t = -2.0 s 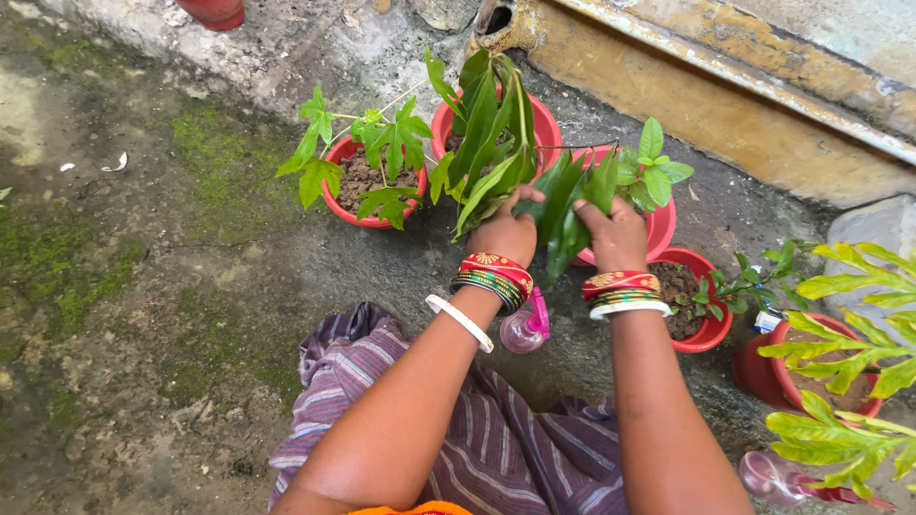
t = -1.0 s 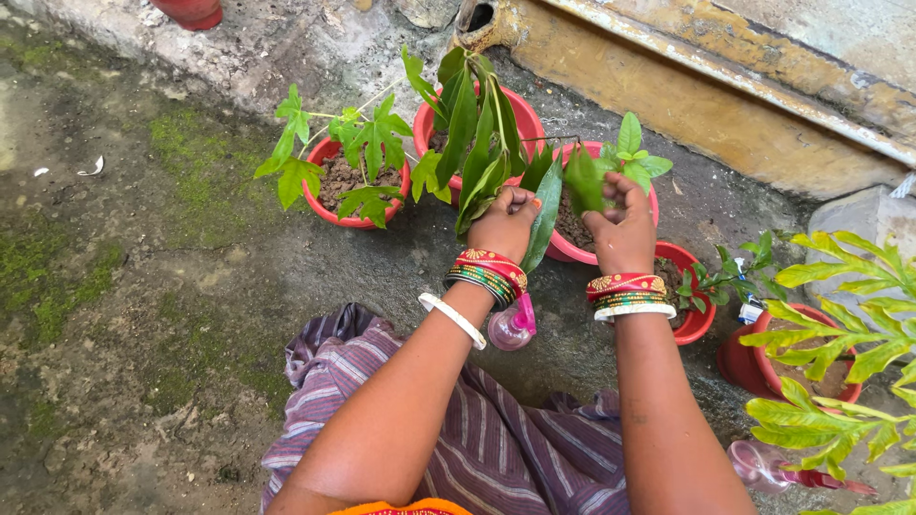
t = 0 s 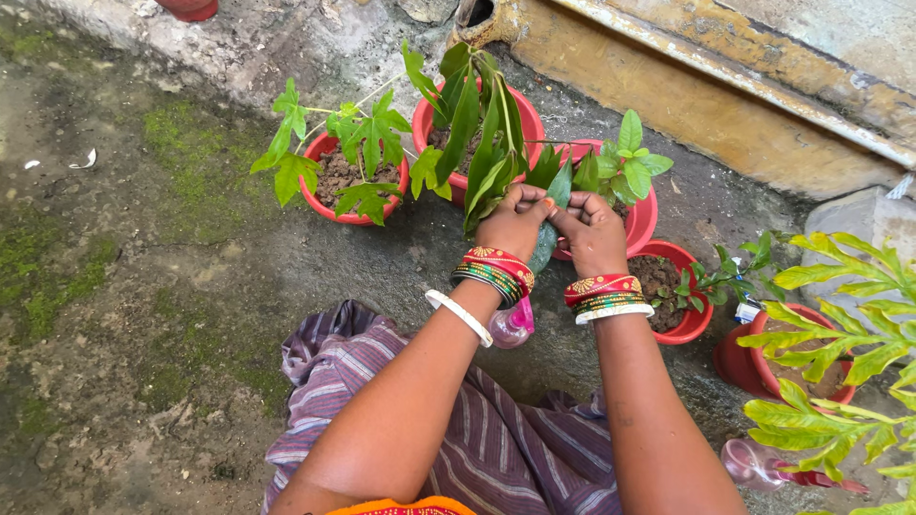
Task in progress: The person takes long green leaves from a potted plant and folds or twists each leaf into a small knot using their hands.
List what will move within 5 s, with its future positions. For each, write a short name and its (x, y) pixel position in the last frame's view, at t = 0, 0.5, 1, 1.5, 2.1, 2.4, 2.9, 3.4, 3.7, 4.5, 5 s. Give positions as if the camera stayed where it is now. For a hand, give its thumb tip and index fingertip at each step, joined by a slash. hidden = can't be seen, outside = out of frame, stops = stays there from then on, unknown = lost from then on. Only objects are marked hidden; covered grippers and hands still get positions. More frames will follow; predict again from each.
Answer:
long dark green leaf: (551, 215) (556, 239) (555, 221) (552, 212) (553, 191) (563, 180) (547, 195) hidden hidden hidden hidden
long glossy green leaf: hidden hidden (599, 159) (599, 159) (599, 159) (599, 159) (590, 169) (581, 201) (572, 206) (581, 218) (578, 210)
left hand: (549, 199)/(543, 199) (552, 218)/(548, 215) (547, 209)/(548, 195) (539, 203)/(538, 198) (537, 202)/(533, 199) (550, 206)/(543, 199) (527, 209)/(524, 217) (564, 200)/(550, 190) (548, 190)/(546, 190) (569, 227)/(558, 214) (560, 209)/(555, 208)
right hand: (553, 206)/(556, 203) (574, 187)/(566, 209) (563, 209)/(566, 211) (544, 225)/(558, 204) (541, 229)/(555, 196) (549, 222)/(558, 208) (586, 190)/(611, 163) (569, 204)/(572, 202) (571, 207)/(565, 206) (584, 197)/(584, 203) (578, 198)/(577, 202)

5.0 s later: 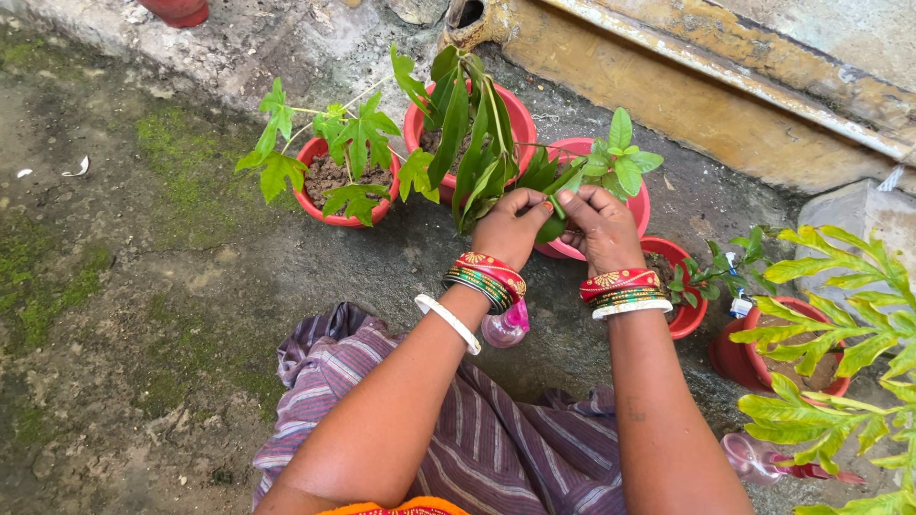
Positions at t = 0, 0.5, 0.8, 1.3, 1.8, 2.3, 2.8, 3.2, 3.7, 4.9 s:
long glossy green leaf: (560, 200) (568, 206) (566, 217) (572, 183) (577, 174) (584, 172) (583, 175) (577, 178) (578, 175) (573, 194)
left hand: (548, 207)/(544, 206) (569, 223)/(557, 227) (561, 222)/(552, 222) (553, 218)/(553, 196) (560, 227)/(558, 215) (556, 223)/(554, 212) (551, 227)/(548, 221) (557, 224)/(532, 203) (551, 195)/(561, 216) (567, 233)/(559, 225)
right hand: (566, 195)/(565, 200) (583, 189)/(578, 189) (592, 180)/(578, 193) (571, 196)/(566, 209) (575, 194)/(571, 215) (573, 195)/(571, 213) (579, 194)/(571, 218) (571, 199)/(571, 213) (573, 200)/(566, 208) (585, 187)/(572, 208)

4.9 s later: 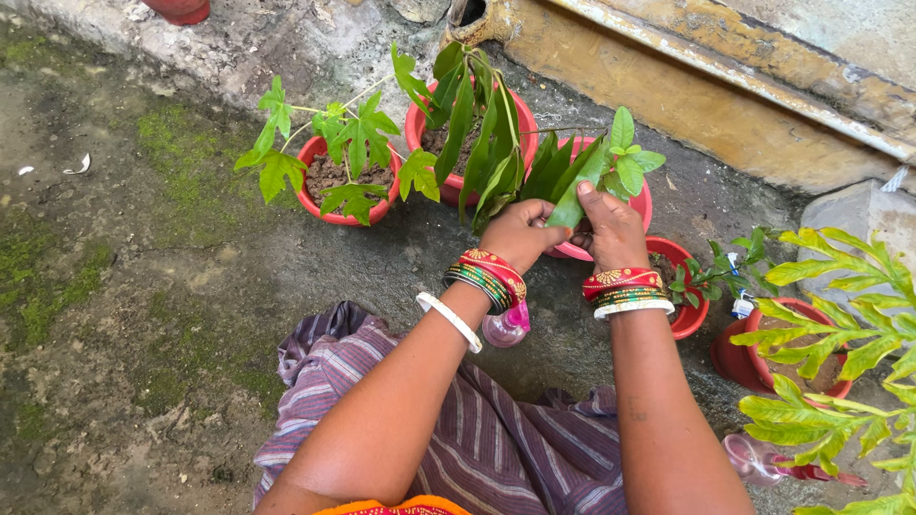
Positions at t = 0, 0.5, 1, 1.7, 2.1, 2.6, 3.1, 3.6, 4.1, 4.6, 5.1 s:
long glossy green leaf: (577, 192) (572, 187) (569, 197) (564, 196) (563, 203) (561, 219) (559, 224) (559, 228) (555, 209) (559, 196) (559, 218)
left hand: (568, 232)/(560, 223) (563, 230)/(549, 219) (563, 232)/(552, 222) (562, 230)/(553, 221) (561, 216)/(554, 218) (560, 230)/(553, 216) (559, 226)/(552, 216) (558, 230)/(553, 215) (549, 222)/(535, 205) (541, 206)/(541, 201) (558, 220)/(556, 209)
right hand: (587, 185)/(574, 207) (567, 195)/(572, 213) (563, 204)/(564, 206) (564, 201)/(569, 208) (588, 185)/(567, 201) (585, 185)/(571, 208) (571, 192)/(573, 201) (577, 188)/(568, 192) (575, 190)/(567, 191) (603, 172)/(616, 168) (574, 187)/(571, 198)

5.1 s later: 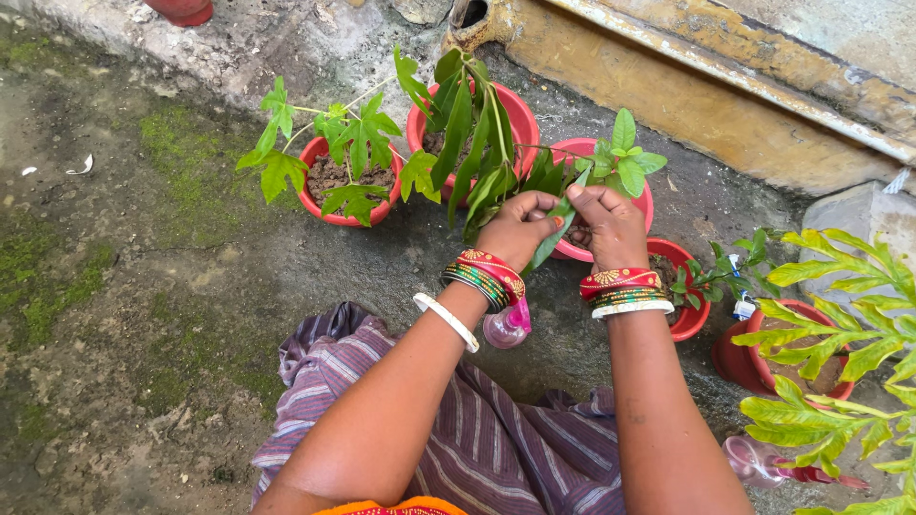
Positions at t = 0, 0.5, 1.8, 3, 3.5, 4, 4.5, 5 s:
long glossy green leaf: (561, 219) (556, 224) (563, 210) (565, 201) (569, 198) (573, 185) (572, 180) (577, 177)
left hand: (560, 221)/(558, 210) (557, 226)/(557, 208) (559, 228)/(554, 221) (559, 238)/(555, 219) (559, 241)/(552, 228) (559, 232)/(552, 230) (557, 229)/(559, 227) (556, 230)/(564, 228)
right hand: (577, 188)/(573, 199) (572, 193)/(576, 195) (567, 197)/(572, 211) (576, 191)/(566, 204) (577, 191)/(565, 206) (566, 200)/(565, 211) (564, 197)/(555, 205) (580, 190)/(570, 200)

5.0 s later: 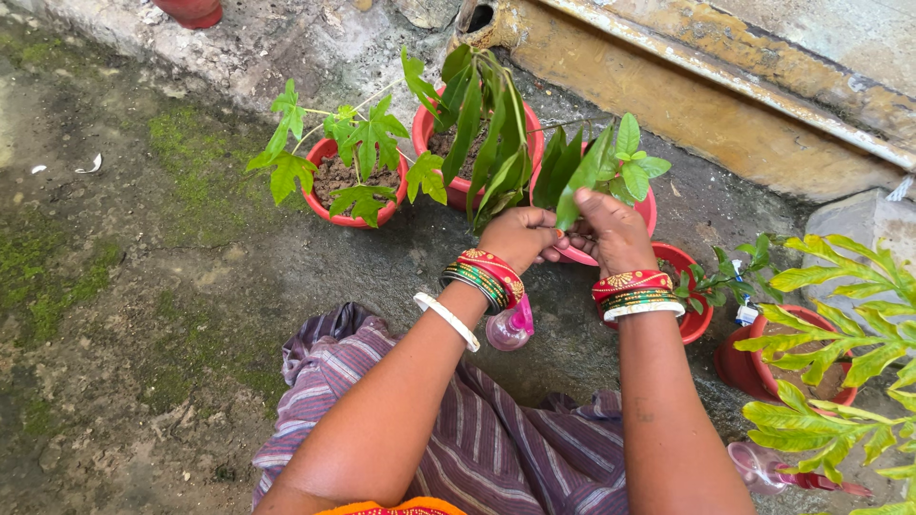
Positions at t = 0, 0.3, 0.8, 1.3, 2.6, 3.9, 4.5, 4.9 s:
long glossy green leaf: (581, 180) (579, 183) (577, 178) (574, 186) (563, 197) (563, 199) stops
left hand: (560, 232)/(567, 230) (558, 239)/(558, 237) (561, 226)/(553, 230) (565, 222)/(546, 208) (551, 222)/(546, 217) (556, 228)/(550, 221) (560, 218)/(556, 215) (561, 228)/(561, 222)
right hand: (584, 193)/(574, 202) (569, 207)/(566, 209) (573, 206)/(566, 211) (580, 199)/(574, 205) (573, 195)/(565, 214) (569, 204)/(566, 200) (570, 199)/(563, 213) (574, 194)/(570, 213)

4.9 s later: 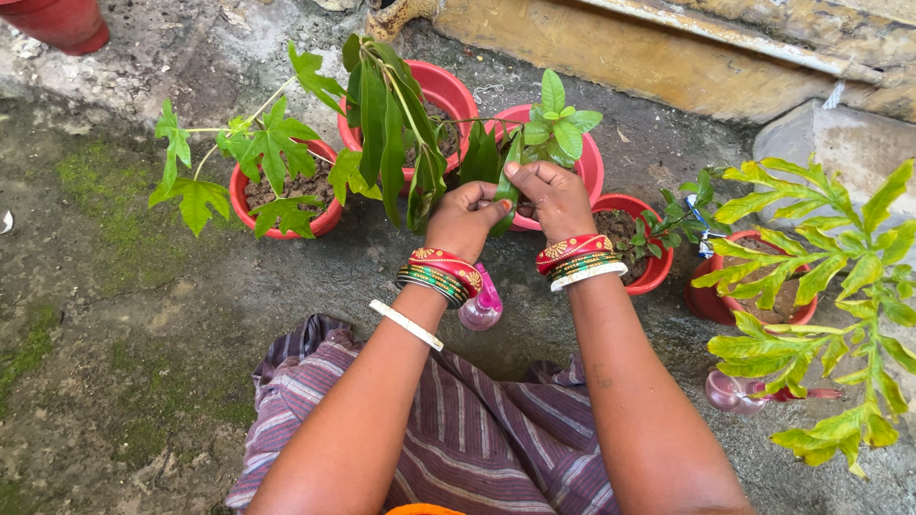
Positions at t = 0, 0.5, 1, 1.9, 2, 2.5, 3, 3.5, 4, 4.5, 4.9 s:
long dark green leaf: hidden hidden hidden hidden hidden (501, 219) (491, 210) (496, 202) (498, 201) (503, 205) (497, 197)
long glossy green leaf: (507, 180) (504, 190) (502, 194) (508, 196) (517, 201) (538, 209) hidden hidden hidden hidden hidden
left hand: (508, 203)/(508, 198) (508, 198)/(504, 207) (509, 195)/(502, 209) (482, 183)/(475, 175) (482, 186)/(472, 171) (500, 197)/(494, 183) (476, 172)/(475, 156) (485, 182)/(485, 183) (495, 204)/(490, 196) (501, 207)/(497, 203) (497, 210)/(494, 204)
right hand: (513, 167)/(514, 187) (507, 177)/(513, 182) (525, 155)/(512, 178) (517, 164)/(513, 178) (520, 168)/(516, 180) (528, 175)/(528, 180) (492, 185)/(502, 175) (501, 177)/(500, 191) (498, 174)/(499, 178) stops

